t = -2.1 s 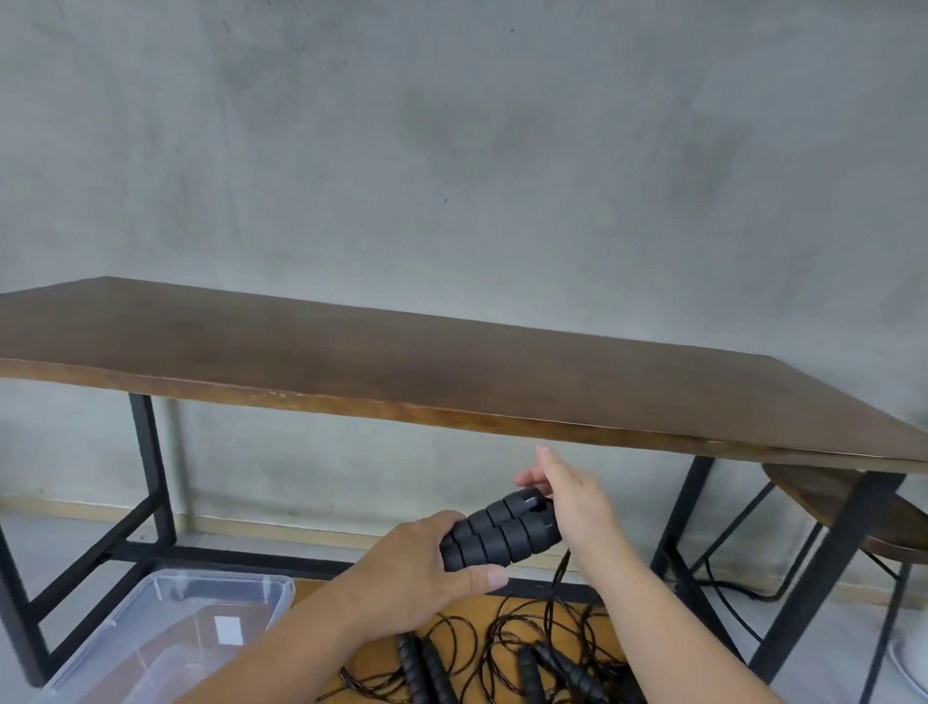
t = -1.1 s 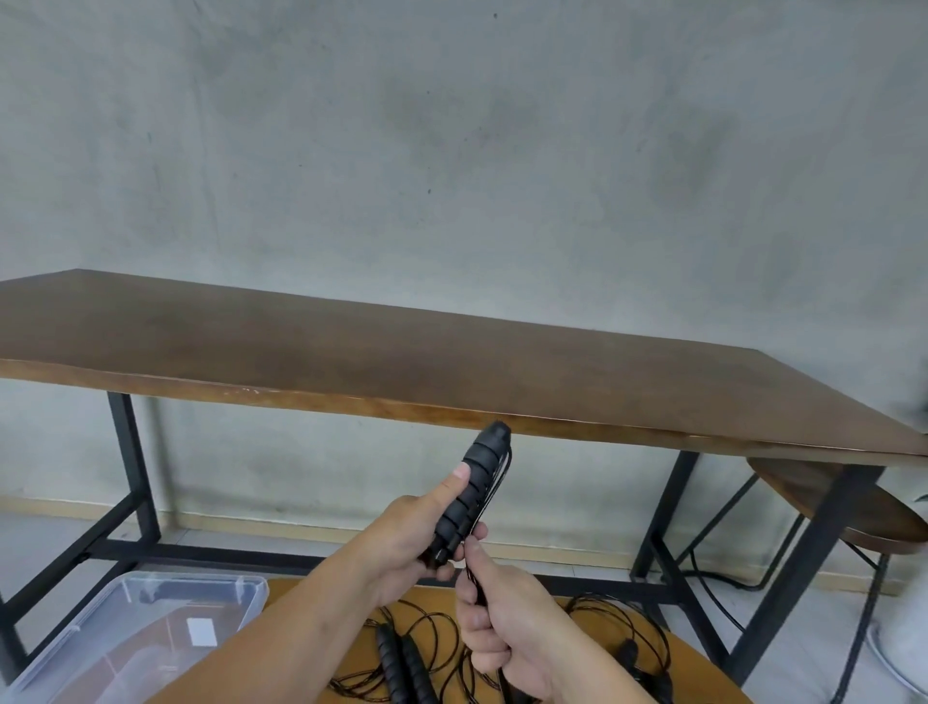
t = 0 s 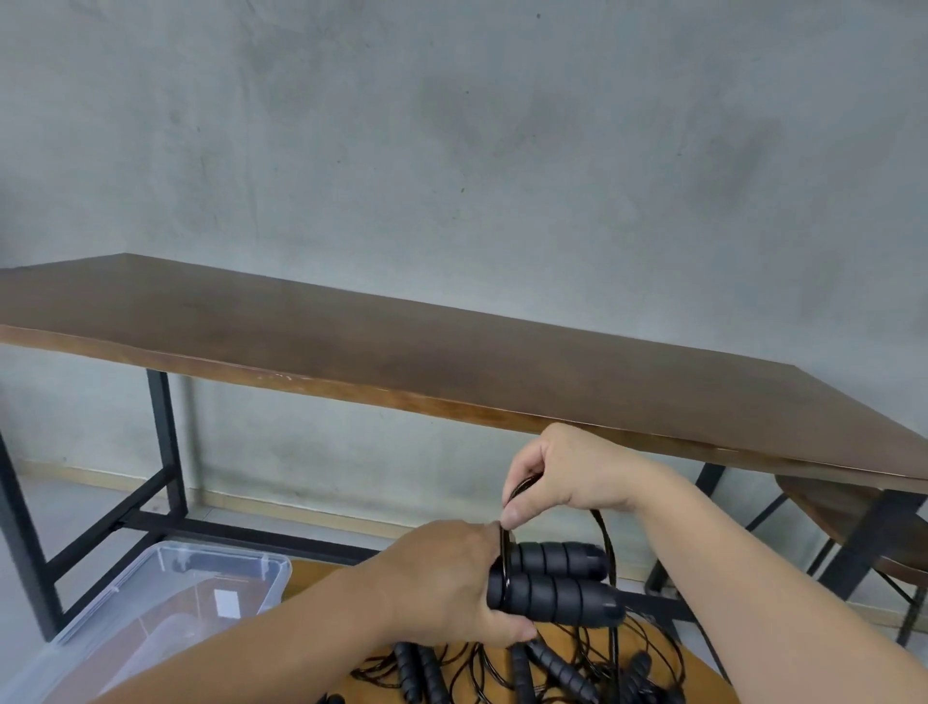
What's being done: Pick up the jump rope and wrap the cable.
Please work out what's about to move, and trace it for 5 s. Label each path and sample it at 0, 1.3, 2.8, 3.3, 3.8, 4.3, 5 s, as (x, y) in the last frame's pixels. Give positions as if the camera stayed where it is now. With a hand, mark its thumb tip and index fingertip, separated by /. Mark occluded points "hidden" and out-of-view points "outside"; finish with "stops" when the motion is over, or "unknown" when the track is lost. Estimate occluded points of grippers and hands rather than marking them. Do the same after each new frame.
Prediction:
black jump rope with foam handles: (534, 584) (490, 524) (489, 507) (513, 558) (518, 559) (500, 510) (484, 544)
left hand: (534, 621)/(503, 562) (463, 530)/(470, 493) (456, 518)/(475, 471) (479, 556)/(506, 513) (487, 570)/(515, 524) (473, 544)/(515, 482) (455, 535)/(493, 488)
right hand: (494, 516)/(499, 511) (484, 528)/(493, 550) (484, 556)/(488, 598) (498, 529)/(511, 520) (511, 512)/(515, 515) (497, 528)/(480, 533) (488, 548)/(500, 558)

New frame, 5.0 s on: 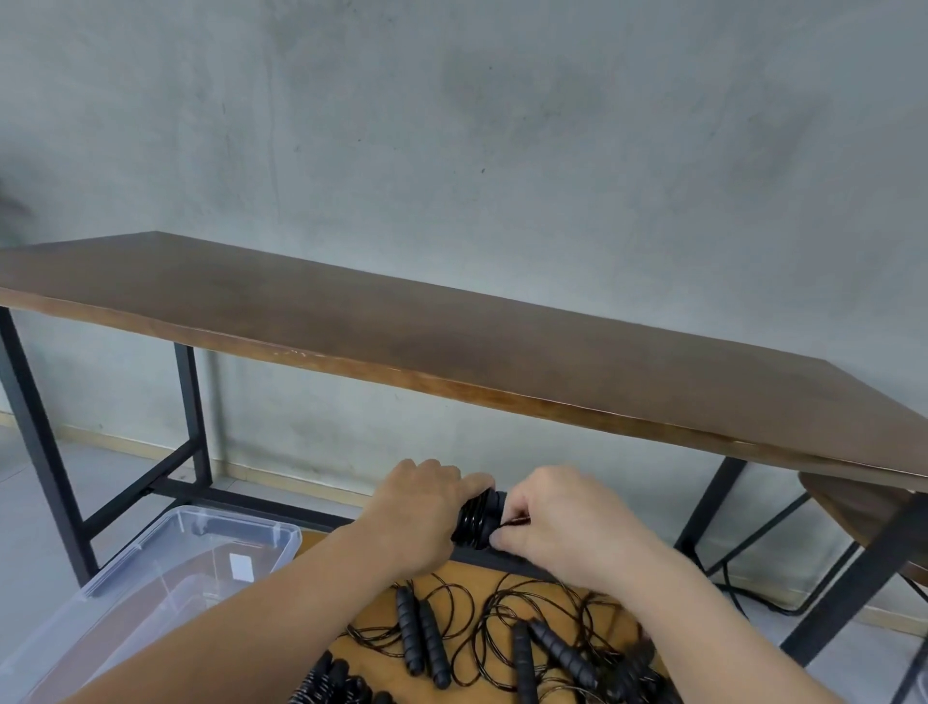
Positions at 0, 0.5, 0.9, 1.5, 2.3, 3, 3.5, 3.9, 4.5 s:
black jump rope with foam handles: (483, 521) (515, 548) (520, 514) (485, 485) (518, 538) (503, 487) (490, 502) (504, 540) (515, 497)
left hand: (455, 512)/(495, 468) (480, 554)/(534, 515) (489, 548)/(535, 450) (455, 491)/(486, 434) (480, 546)/(542, 503) (472, 502)/(501, 435) (458, 497)/(482, 461) (477, 534)/(505, 502) (484, 531)/(528, 472)
right hand: (484, 525)/(497, 536) (511, 517)/(522, 500) (521, 484)/(511, 490) (483, 529)/(489, 571) (523, 499)/(534, 489) (514, 510)/(496, 526) (509, 530)/(518, 553) (514, 531)/(525, 519) (540, 459)/(527, 468)

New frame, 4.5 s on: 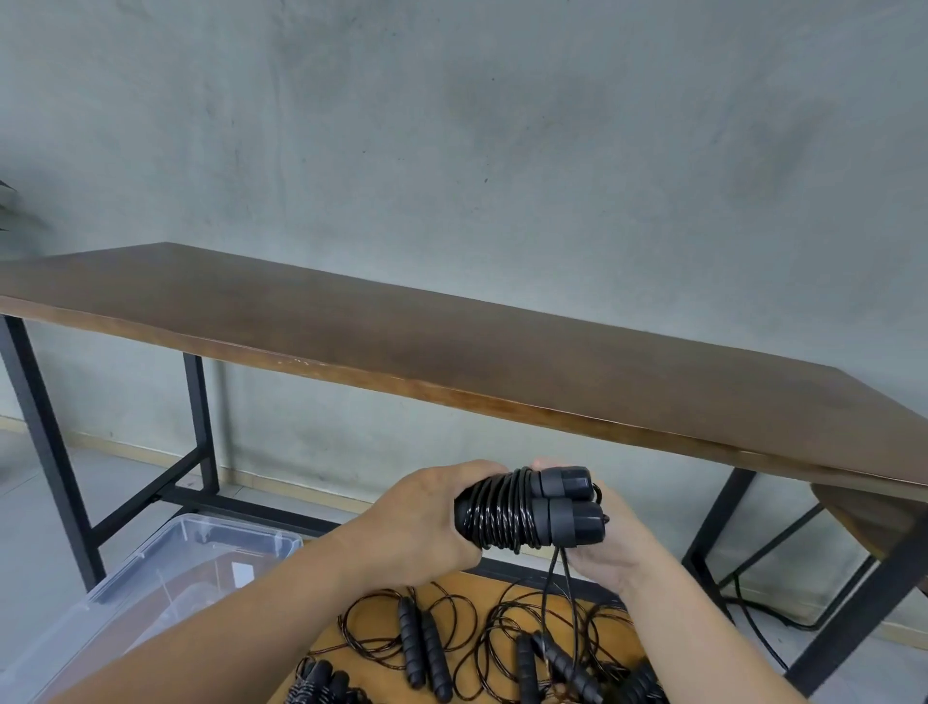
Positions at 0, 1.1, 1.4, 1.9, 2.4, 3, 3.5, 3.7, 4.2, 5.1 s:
black jump rope with foam handles: (510, 509) (491, 538) (498, 557) (498, 565) (497, 556) (488, 499) (509, 508) (507, 522) (502, 519) (479, 550)
left hand: (479, 543)/(524, 484) (455, 528)/(490, 486) (463, 556)/(500, 535) (462, 591)/(513, 551) (464, 609)/(514, 562) (466, 549)/(494, 483) (488, 548)/(505, 489) (506, 573)/(504, 486) (523, 521)/(521, 499) (484, 485)/(519, 537)
right hand: (535, 470)/(522, 480) (518, 537)/(536, 546) (516, 532)/(536, 521) (518, 525)/(520, 530) (545, 499)/(520, 520) (538, 504)/(514, 529) (550, 497)/(541, 523) (553, 493)/(530, 510) (530, 508)/(507, 513) (558, 510)/(548, 488)

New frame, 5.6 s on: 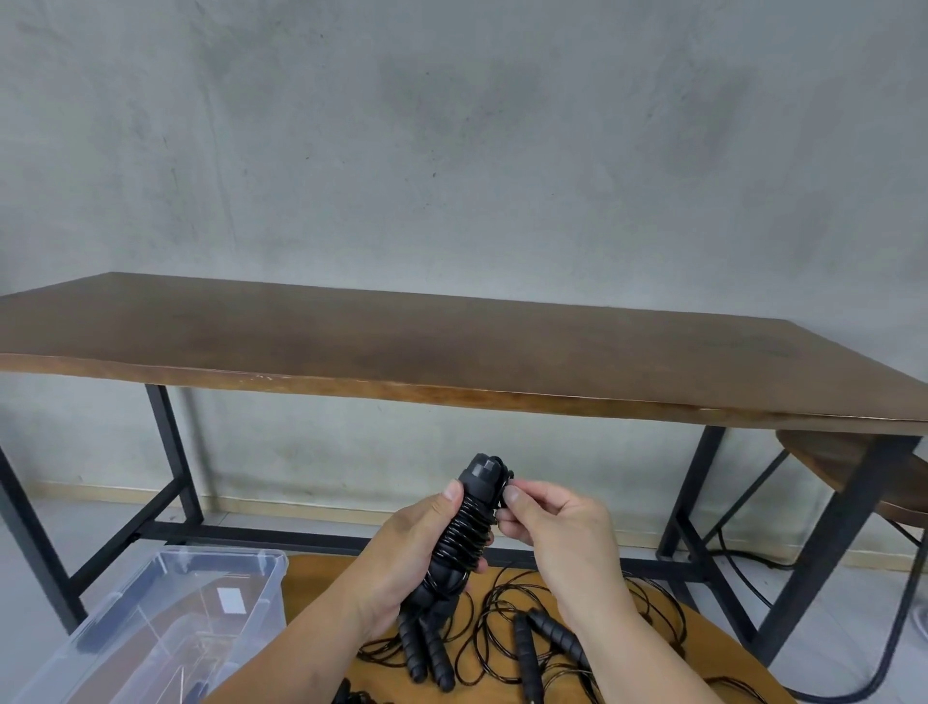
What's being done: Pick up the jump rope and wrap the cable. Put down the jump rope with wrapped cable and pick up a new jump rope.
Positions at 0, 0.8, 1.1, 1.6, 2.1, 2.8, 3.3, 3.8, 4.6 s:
black jump rope with foam handles: (460, 534) (465, 542) (468, 545) (466, 543) (457, 510) (403, 682) outside outside outside
left hand: (458, 481)/(488, 514) (460, 489)/(487, 529) (462, 493)/(489, 528) (462, 489)/(488, 525) (472, 471)/(470, 468) (386, 616)/(391, 637) outside/(351, 697) outside outside
right hand: (509, 491)/(505, 478) (505, 507)/(507, 485) (508, 509)/(508, 490) (500, 496)/(491, 487) (493, 493)/(483, 480) (396, 649)/(422, 604) outside/(390, 684) outside/(395, 699) (426, 688)/outside

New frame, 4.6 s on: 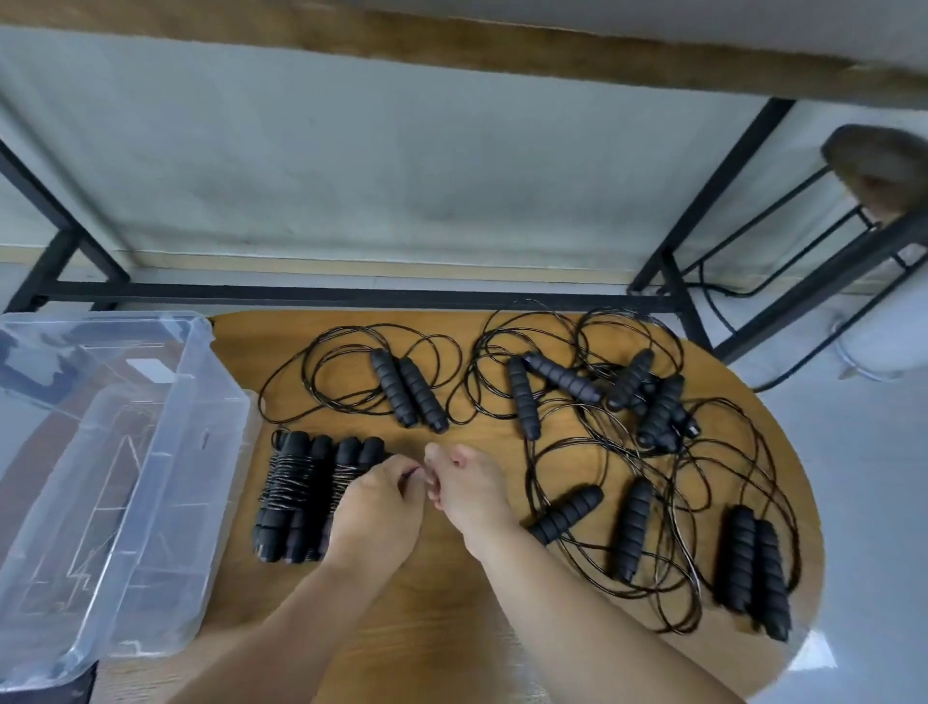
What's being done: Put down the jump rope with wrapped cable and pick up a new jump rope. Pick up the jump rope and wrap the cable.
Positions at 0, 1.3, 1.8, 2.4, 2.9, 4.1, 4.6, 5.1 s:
black jump rope with foam handles: (753, 569) (807, 567) (871, 537) outside outside hidden hidden hidden
left hand: (416, 466)/(426, 477) (763, 555)/(732, 532) (778, 491)/(793, 486) (810, 422)/(779, 484) (927, 186)/(739, 338) (617, 10)/(610, 147) (596, 126)/(537, 146) (651, 145)/(620, 179)
right hand: (430, 446)/(424, 470) (777, 554)/(771, 555) (803, 522)/(805, 534) (782, 429)/(763, 432) outside/(877, 168) (567, 132)/(569, 278) (525, 297)/(517, 357) (751, 89)/(732, 132)

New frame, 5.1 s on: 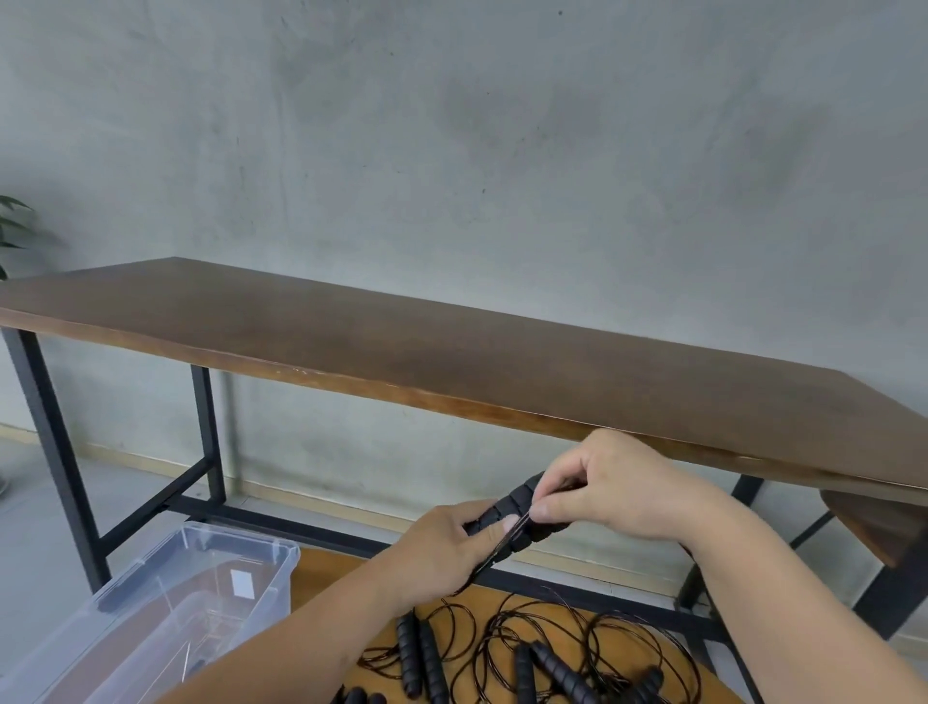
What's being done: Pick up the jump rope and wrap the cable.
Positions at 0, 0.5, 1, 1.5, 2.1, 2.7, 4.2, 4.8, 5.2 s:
black jump rope with foam handles: (503, 520) (582, 545) (546, 533) (451, 480) (492, 479) (509, 529) (535, 504) (508, 516) (529, 526)
left hand: (518, 511)/(525, 517) (588, 564)/(561, 564) (542, 570)/(529, 554) (472, 477)/(460, 507) (502, 471)/(498, 513) (523, 541)/(501, 537) (535, 499)/(529, 552) (517, 539)/(506, 519) (531, 536)/(535, 515)
right hand: (527, 507)/(528, 517) (513, 481)/(520, 478) (513, 476)/(514, 484) (583, 546)/(588, 545) (578, 461)/(573, 454) (534, 465)/(537, 517) (524, 532)/(507, 597) (524, 592)/(538, 617) (564, 492)/(566, 513)

